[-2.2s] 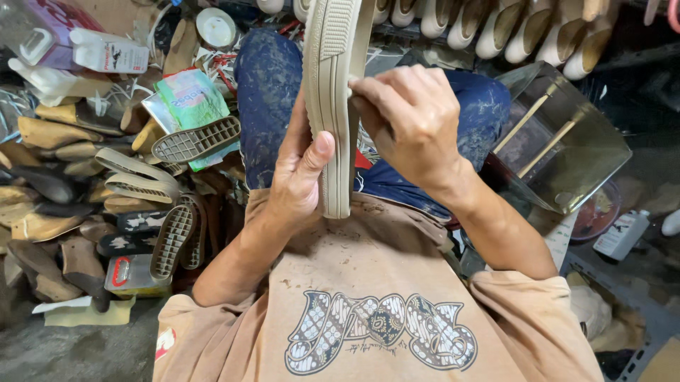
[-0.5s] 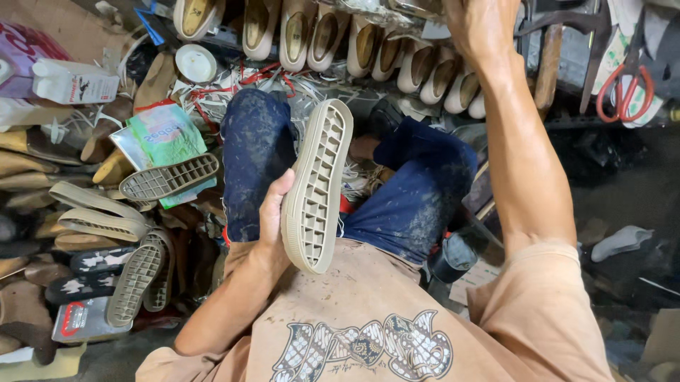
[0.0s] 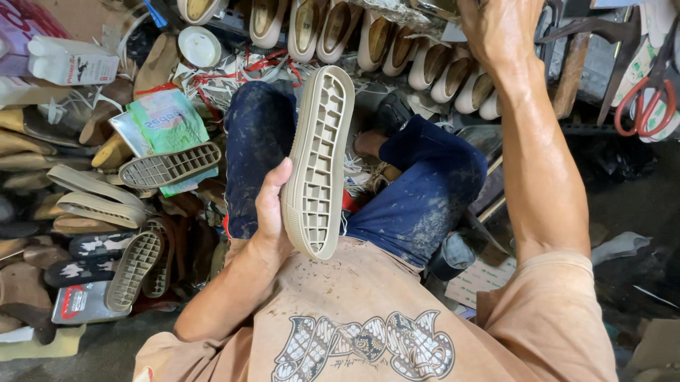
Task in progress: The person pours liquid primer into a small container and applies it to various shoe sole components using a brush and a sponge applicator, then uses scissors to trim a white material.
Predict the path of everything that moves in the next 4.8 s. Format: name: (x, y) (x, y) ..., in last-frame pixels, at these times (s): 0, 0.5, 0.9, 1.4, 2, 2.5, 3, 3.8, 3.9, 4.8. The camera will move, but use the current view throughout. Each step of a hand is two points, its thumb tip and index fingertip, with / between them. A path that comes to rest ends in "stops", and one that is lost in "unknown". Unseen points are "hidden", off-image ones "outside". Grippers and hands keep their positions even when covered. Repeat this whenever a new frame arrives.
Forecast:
beige rubber shoe sole: (319, 162) (324, 164) (345, 177) (353, 193) (344, 195) (335, 180) (323, 197) (266, 218) (252, 286) (318, 202)
small yellowish sponge applicator: hidden hidden hidden hidden hidden (344, 258) (334, 265) (328, 280) (324, 283) (352, 272)
left hand: (288, 169)/(326, 167) (298, 181)/(313, 142) (324, 204)/(329, 152) (335, 242)/(331, 170) (321, 244)/(318, 169) (310, 215)/(312, 158) (299, 243)/(304, 161) (252, 316)/(243, 264) (256, 275)/(258, 269) (286, 235)/(306, 203)

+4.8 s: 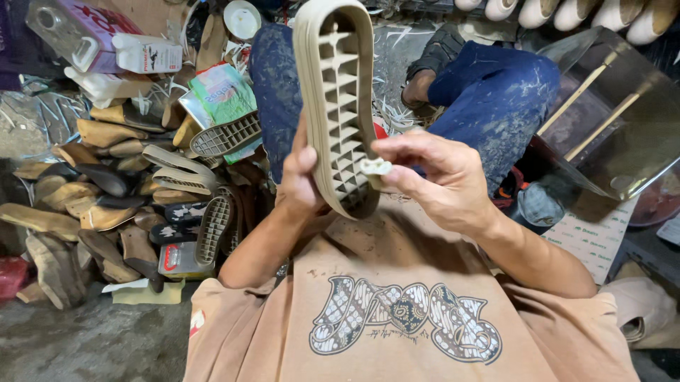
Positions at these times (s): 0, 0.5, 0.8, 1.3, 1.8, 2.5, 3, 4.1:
beige rubber shoe sole: (338, 109) (343, 115) (366, 136) (349, 131) (353, 128) (344, 137) (290, 104) (210, 101)
small yellowish sponge applicator: (374, 170) (340, 213) (356, 109) (336, 202) (506, 71) (511, 76) (503, 73) (459, 50)
left hand: (308, 147)/(326, 112) (313, 127)/(332, 121) (333, 155)/(360, 144) (315, 154)/(344, 142) (328, 143)/(344, 113) (315, 144)/(373, 119) (250, 115)/(291, 80) (209, 160)/(203, 157)
right hand: (379, 181)/(370, 165) (345, 207)/(346, 209) (362, 106)/(364, 112) (345, 203)/(349, 205) (521, 77)/(525, 66) (521, 84)/(525, 71) (510, 79)/(518, 68) (467, 52)/(473, 55)

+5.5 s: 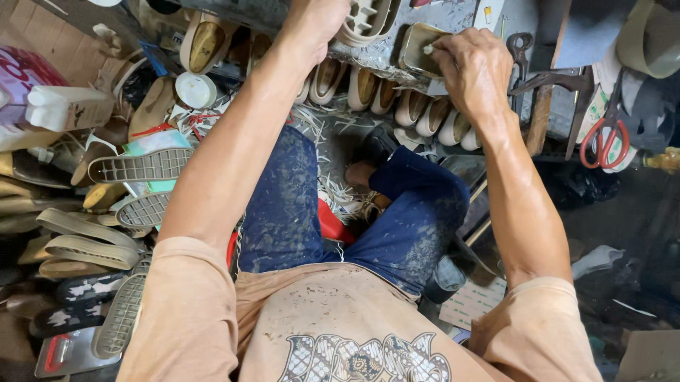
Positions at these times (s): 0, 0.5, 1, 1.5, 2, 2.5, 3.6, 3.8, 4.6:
beige rubber shoe sole: hidden (301, 138) (328, 167) (372, 217) (377, 242) (354, 238) (336, 246) (309, 295) (347, 281)
small yellowish sponge applicator: (430, 50) (433, 45) (463, 31) (413, 157) (401, 230) (361, 287) (352, 300) (377, 275) (407, 242)
right hand: (438, 54)/(440, 50) (448, 48)/(450, 48) (473, 45)/(468, 43) (420, 161)/(421, 161) (413, 234)/(404, 236) (369, 295)/(364, 294) (356, 315)/(353, 311) (381, 282)/(373, 273) (417, 244)/(413, 240)

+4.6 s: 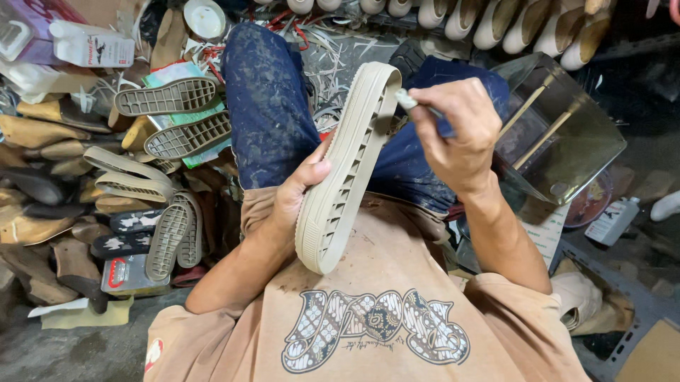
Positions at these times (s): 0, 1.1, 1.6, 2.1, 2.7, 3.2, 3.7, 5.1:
beige rubber shoe sole: (346, 168) (335, 122) (311, 77) (324, 43) (331, 57) (334, 79) (273, 88) (344, 120)
small yellowish sponge applicator: (406, 100) hidden hidden hidden hidden (354, 58) (340, 177) (328, 156)
left hand: (331, 174)/(344, 136) (320, 149)/(322, 100) (296, 102)/(297, 61) (307, 74)/(308, 28) (317, 107)/(309, 39) (316, 130)/(307, 48) (301, 212)/(271, 127) (309, 149)/(338, 134)

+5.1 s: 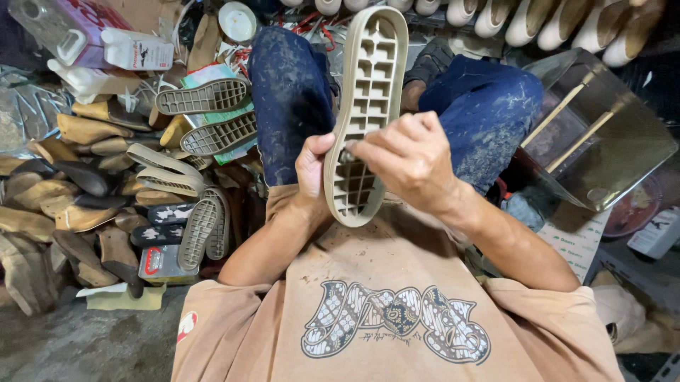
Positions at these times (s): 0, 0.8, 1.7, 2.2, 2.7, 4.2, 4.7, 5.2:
beige rubber shoe sole: (367, 117) (362, 125) (323, 126) (145, 79) (176, 121) (187, 126) stops
beige rubber shoe sole: hidden hidden hidden hidden hidden hidden (342, 43) (353, 65)
small yellowish sponge applicator: (350, 150) (492, 112) (440, 106) (433, 102) (431, 100) outside outside outside
left hand: (332, 145)/(360, 131) (334, 153)/(352, 121) (295, 147)/(349, 112) (148, 74)/(98, 70) (203, 139)/(178, 152) unknown
right hand: (361, 151)/(355, 153) (497, 119)/(495, 111) (446, 109)/(446, 102) (443, 105)/(442, 98) (440, 103)/(442, 97) outside outside outside

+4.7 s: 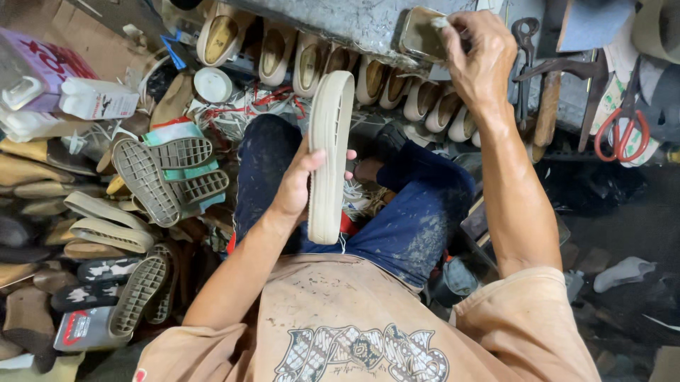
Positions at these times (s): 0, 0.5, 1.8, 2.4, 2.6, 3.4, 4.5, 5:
beige rubber shoe sole: (329, 157) (337, 175) (365, 238) (349, 214) (341, 219) (320, 307) (356, 261) (336, 215)
small yellowish sponge applicator: (440, 23) (468, 75) (392, 197) (365, 250) (354, 239) (380, 222) hidden (349, 252)
left hand: (324, 160)/(335, 133) (321, 179)/(341, 163) (354, 268)/(351, 208) (332, 239)/(332, 189) (323, 246)/(318, 192) (270, 286)/(304, 228) (343, 288)/(349, 225) (316, 224)/(327, 190)
right hand: (452, 35)/(452, 35) (471, 80)/(470, 69) (397, 203)/(395, 203) (374, 254)/(369, 253) (365, 248)/(359, 246) (393, 229)/(381, 217) (389, 218)/(386, 218) (367, 247)/(363, 247)

